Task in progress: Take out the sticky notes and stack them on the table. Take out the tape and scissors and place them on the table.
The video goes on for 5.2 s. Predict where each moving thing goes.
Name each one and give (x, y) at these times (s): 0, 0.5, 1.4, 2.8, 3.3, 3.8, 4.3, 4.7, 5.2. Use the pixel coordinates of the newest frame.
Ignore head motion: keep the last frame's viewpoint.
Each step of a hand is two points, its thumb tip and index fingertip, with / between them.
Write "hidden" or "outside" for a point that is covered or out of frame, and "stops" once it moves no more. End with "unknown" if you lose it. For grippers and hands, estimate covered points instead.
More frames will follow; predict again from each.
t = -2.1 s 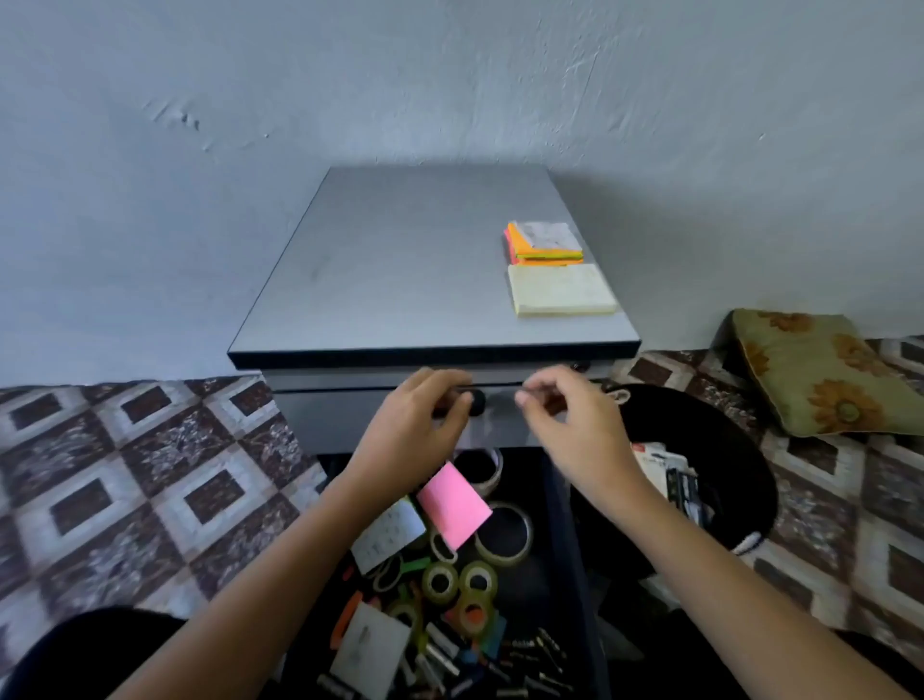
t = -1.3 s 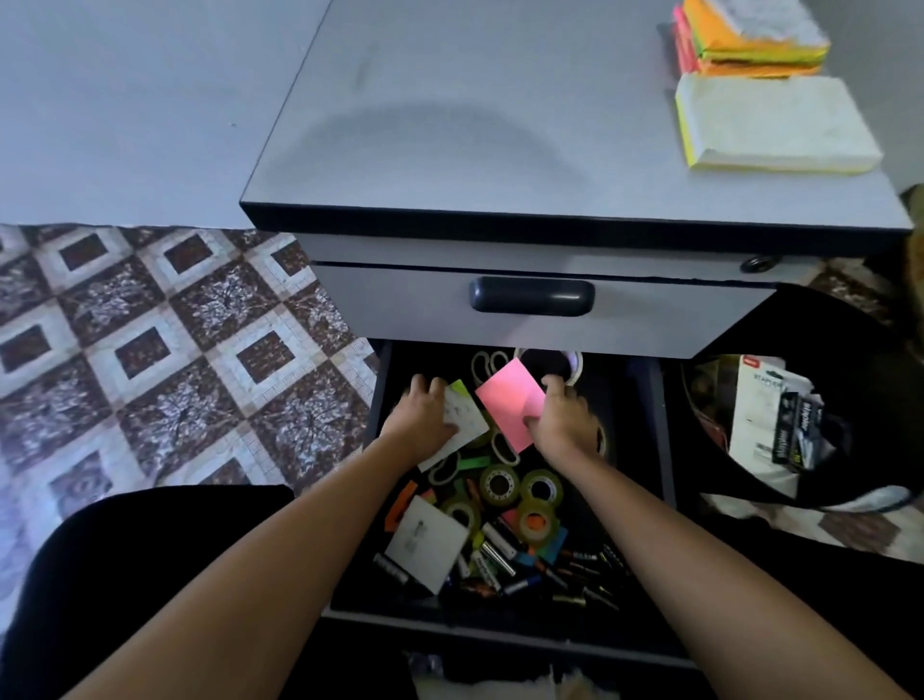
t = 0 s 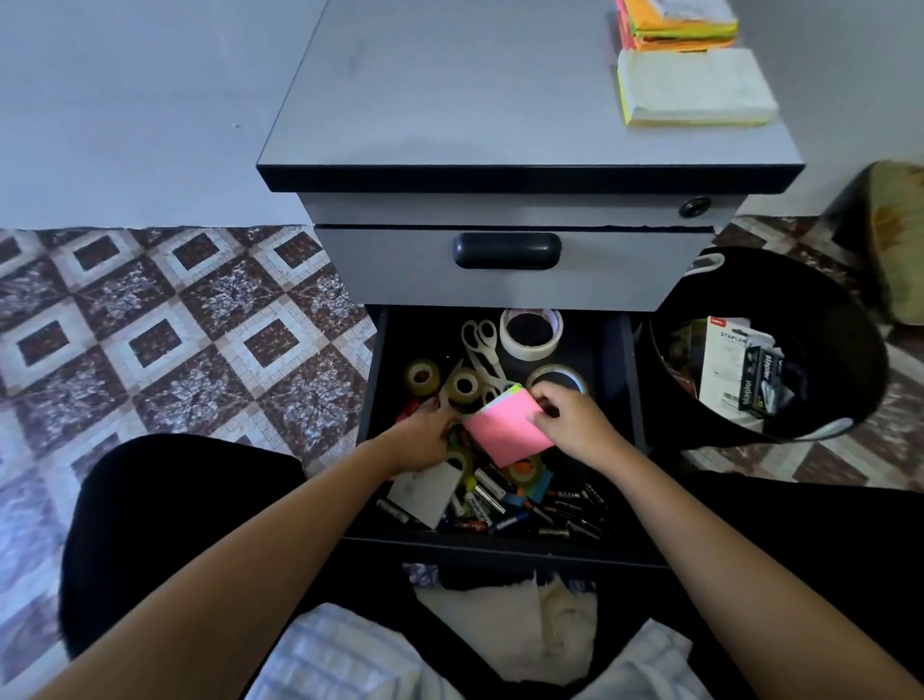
pink sticky note pad: (507, 429) (546, 346) (681, 82) (696, 73) stops
yellow-green sticky note pad with white backing: (505, 403) (553, 305) hidden hidden hidden hidden hidden hidden hidden
white square sticky note pad: (424, 492) (447, 419) outside (678, 5) stops
wide cream masking tape roll: (530, 331) (530, 331) (530, 331) (530, 331) (530, 331) (537, 334) (481, 343) (381, 76) (395, 67)
large thin yellow tape roll: (557, 381) (557, 381) (557, 381) (557, 381) (546, 390) (570, 373) (560, 332) (528, 13) outside
left hand: (445, 436)/(458, 418) (453, 397)/(455, 387) outside (468, 376)/(472, 372) (500, 366)/(486, 330) (551, 351)/(504, 313) (501, 391)/(463, 295) (416, 121)/(346, 10) (411, 78)/(341, 13)
right hand: (529, 414)/(525, 410) (577, 327)/(567, 305) (738, 69)/(739, 95) (537, 380)/(544, 359) (545, 422)/(557, 358) (543, 372)/(588, 365) (553, 303)/(559, 297) outside/(495, 28) outside

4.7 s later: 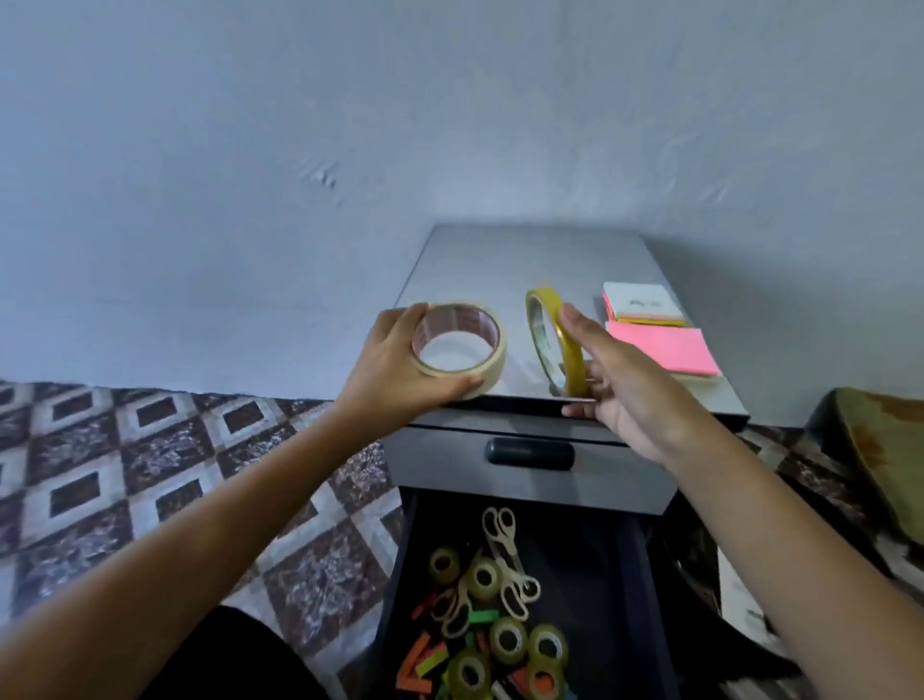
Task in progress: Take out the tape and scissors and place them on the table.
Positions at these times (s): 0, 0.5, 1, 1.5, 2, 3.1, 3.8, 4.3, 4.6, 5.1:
wide cream masking tape roll: (458, 346) (454, 321) (451, 331) (435, 302) stops
large thin yellow tape roll: (554, 342) (485, 287) (451, 307) (435, 280) stops
small yellow tape roll: (469, 673) (469, 673) (469, 673) (469, 673) (469, 673) (472, 668) (452, 465) (405, 330) stops
small yellow tape roll: (543, 680) (543, 680) (543, 680) (543, 680) (543, 680) (542, 678) (512, 477) (452, 332) stops
left hand: (482, 379)/(440, 309) (469, 335)/(425, 290) (441, 335)/(420, 303) (430, 304)/(412, 296) (467, 407)/(463, 370) (472, 695)/(480, 631) (461, 494)/(459, 435) (414, 346)/(403, 304) (421, 346)/(400, 298) (486, 560)/(486, 528)
right hand: (546, 310)/(533, 337) (460, 278)/(502, 256) (449, 332)/(486, 276) (441, 301)/(468, 280) (491, 378)/(493, 361) (548, 696)/(517, 627) (498, 511)/(506, 445) (434, 348)/(458, 316) (440, 346)/(463, 304) (524, 559)/(530, 529)

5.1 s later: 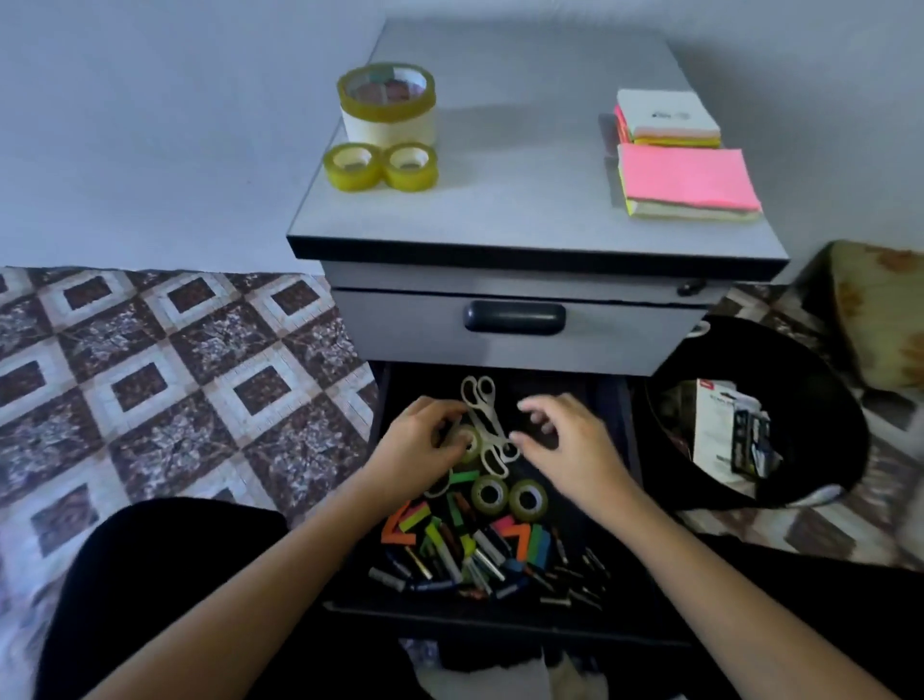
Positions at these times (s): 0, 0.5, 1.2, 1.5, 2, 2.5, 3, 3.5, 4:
small yellow tape roll: (489, 495) (489, 495) (454, 382) (361, 197) (347, 146) stops
small yellow tape roll: (527, 499) (527, 497) (511, 388) (450, 193) (405, 148) stops
small yellow tape roll: (463, 443) (463, 443) (463, 443) (463, 443) (463, 443) (463, 443) (466, 443) (448, 410) (384, 403)
left hand: (468, 436)/(467, 404) (490, 511)/(485, 463) (467, 405)/(455, 350) (377, 228)/(346, 156) (358, 158)/(339, 94) (446, 392)/(438, 353) (467, 459)/(459, 417) (455, 429)/(441, 381) (391, 423)/(381, 376)
right hand: (509, 433)/(516, 403) (521, 514)/(524, 469) (496, 409)/(513, 351) (439, 235)/(462, 162) (389, 165)/(410, 140) (472, 363)/(476, 328) (505, 460)/(506, 436) (476, 447)/(481, 421) (430, 438)/(439, 409)

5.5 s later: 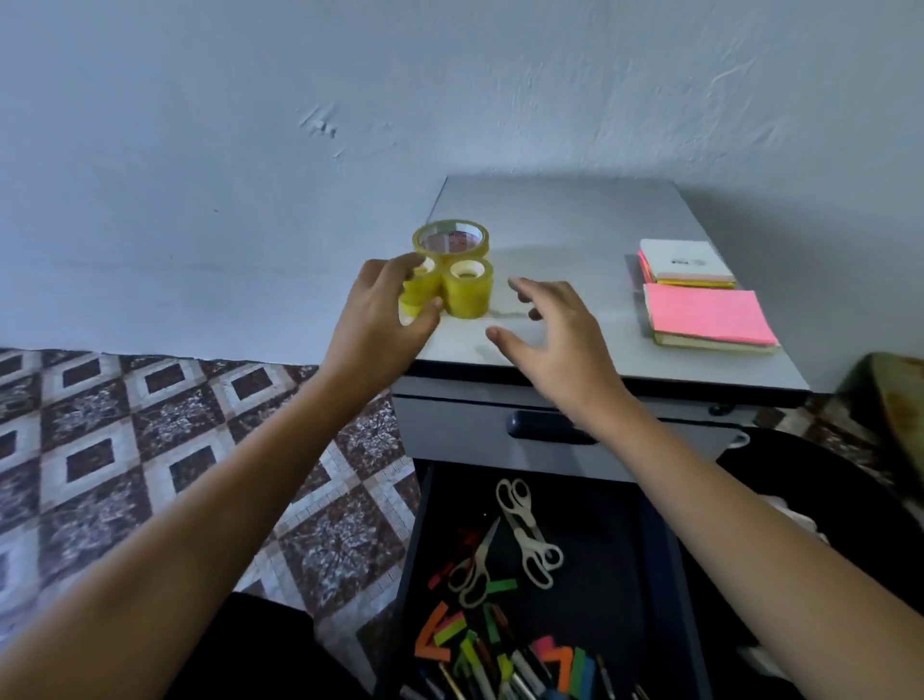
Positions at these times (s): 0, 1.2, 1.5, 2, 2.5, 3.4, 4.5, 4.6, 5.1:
red-handled scissors: (459, 551) (486, 543) (483, 543) (549, 256) (559, 260) (545, 274) stops
cream-handled scissors: (536, 553) (547, 569) (576, 544) (620, 249) (582, 256) (592, 268) stops
beige-handled scissors: (475, 569) (475, 569) (475, 569) (475, 569) (475, 569) (475, 569) (486, 527) (494, 493) (557, 242)
white-handled scissors: (517, 504) (517, 504) (517, 504) (517, 504) (517, 504) (517, 504) (556, 497) (572, 450) (616, 213)
left hand: (435, 300)/(420, 257) (481, 544)/(473, 554) (482, 538)/(488, 535) (530, 261)/(540, 261) (551, 248)/(555, 261) (510, 512)/(512, 515) (500, 508)/(501, 500) (509, 472)/(511, 460) (551, 233)/(550, 222)
right hand: (488, 331)/(510, 280) (549, 568)/(552, 569) (577, 557)/(576, 548) (621, 257)/(615, 272) (589, 243)/(600, 251) (565, 507)/(558, 502) (572, 548)/(567, 542) (582, 511)/(576, 501) (603, 254)/(617, 255)

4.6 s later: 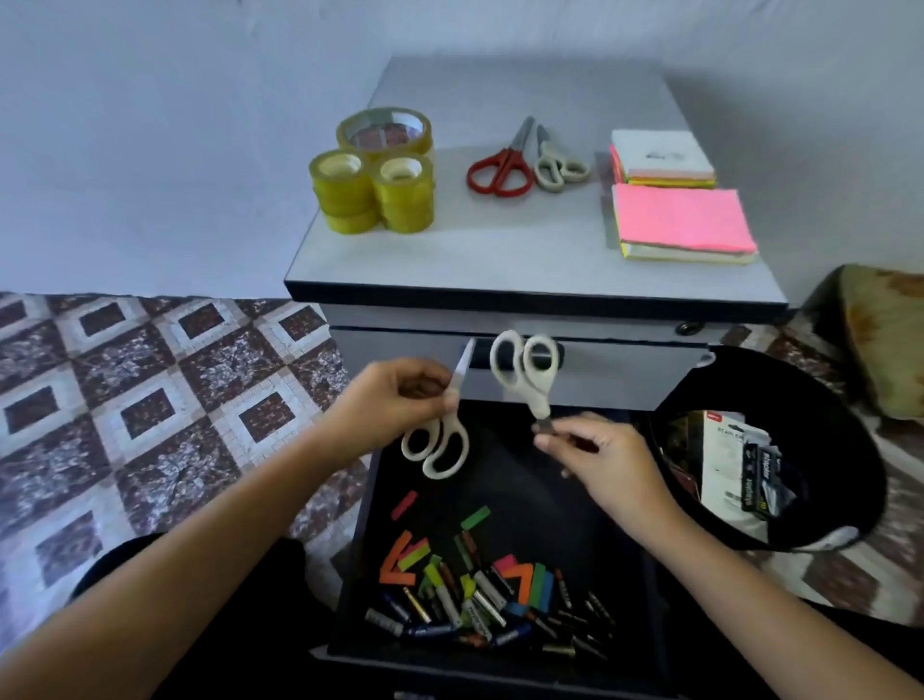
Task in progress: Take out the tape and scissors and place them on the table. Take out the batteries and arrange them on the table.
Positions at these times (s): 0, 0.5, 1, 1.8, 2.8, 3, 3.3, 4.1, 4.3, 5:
beige-handled scissors: (442, 426) (508, 128) (507, 164) stops
white-handled scissors: (528, 375) (579, 91) (550, 132) stops
pair of black and orange batteries: hidden hidden hidden hidden (532, 530) (489, 523) (463, 528) (544, 470) (572, 373) (569, 224)
pair of white batteries: (488, 592) (488, 592) (488, 592) (488, 592) (465, 572) (461, 569) (444, 568) (508, 557) (497, 434) (520, 222)
left hand: (456, 403)/(458, 391) (503, 116)/(500, 99) (495, 116)/(496, 119) (471, 523)/(474, 511) (479, 582)/(486, 566) (457, 566)/(458, 556) (439, 564)/(437, 556) (505, 564)/(506, 555) (497, 445)/(505, 435) (536, 214)/(522, 198)
right hand: (536, 438)/(530, 429) (564, 141)/(580, 142) (553, 145)/(566, 145) (538, 578)/(529, 566) (522, 549)/(535, 562) (478, 538)/(496, 553) (464, 541)/(468, 547) (535, 477)/(547, 486) (558, 381)/(570, 393) (557, 221)/(562, 215)

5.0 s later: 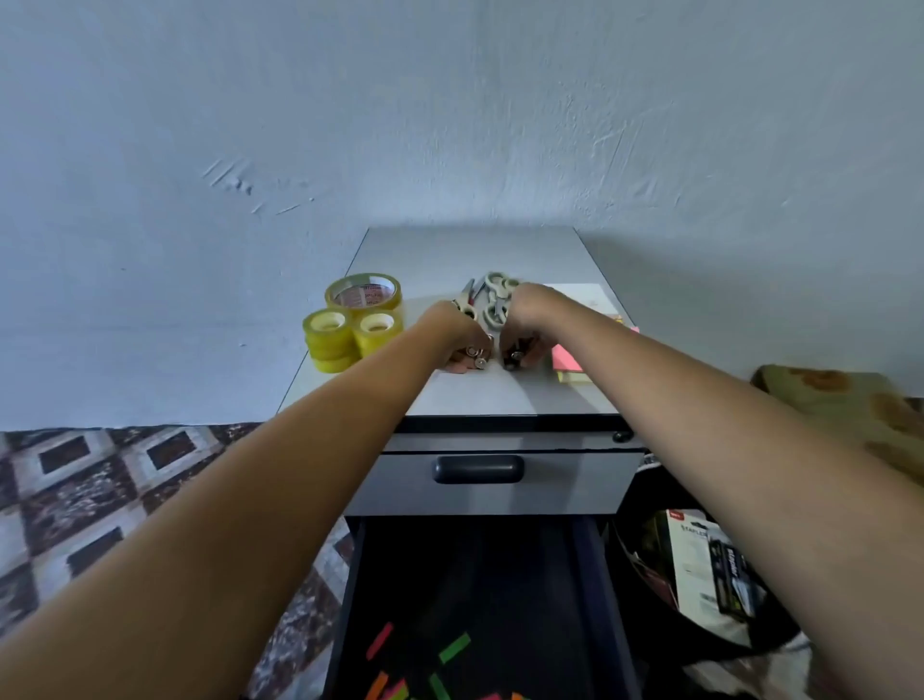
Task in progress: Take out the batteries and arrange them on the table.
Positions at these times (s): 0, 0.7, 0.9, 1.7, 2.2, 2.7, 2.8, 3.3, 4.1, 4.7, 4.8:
pair of black and orange batteries: (515, 355) (530, 351) (532, 351) (533, 346) (540, 339) stops
pair of white batteries: (475, 357) (507, 353) (514, 348) (514, 342) stops
pair of white labelled batteries: hidden hidden hidden hidden outside outside outside outside outside (495, 689) (497, 685)
bunch of dark batteries: hidden hidden hidden hidden outside outside outside outside (400, 682) hidden hidden
left hand: (487, 350)/(475, 340) (511, 363)/(500, 342) (518, 356)/(510, 340) (514, 351)/(508, 336) (495, 435)/(496, 422) (424, 693)/(433, 684) outside outside (392, 679)/(399, 669) outside outside
right hand: (504, 356)/(508, 350) (532, 349)/(528, 335) (529, 361)/(527, 350) (535, 343)/(527, 342) (518, 416)/(513, 412) outside outside outside outside (493, 690)/(514, 697) (494, 683)/(513, 696)

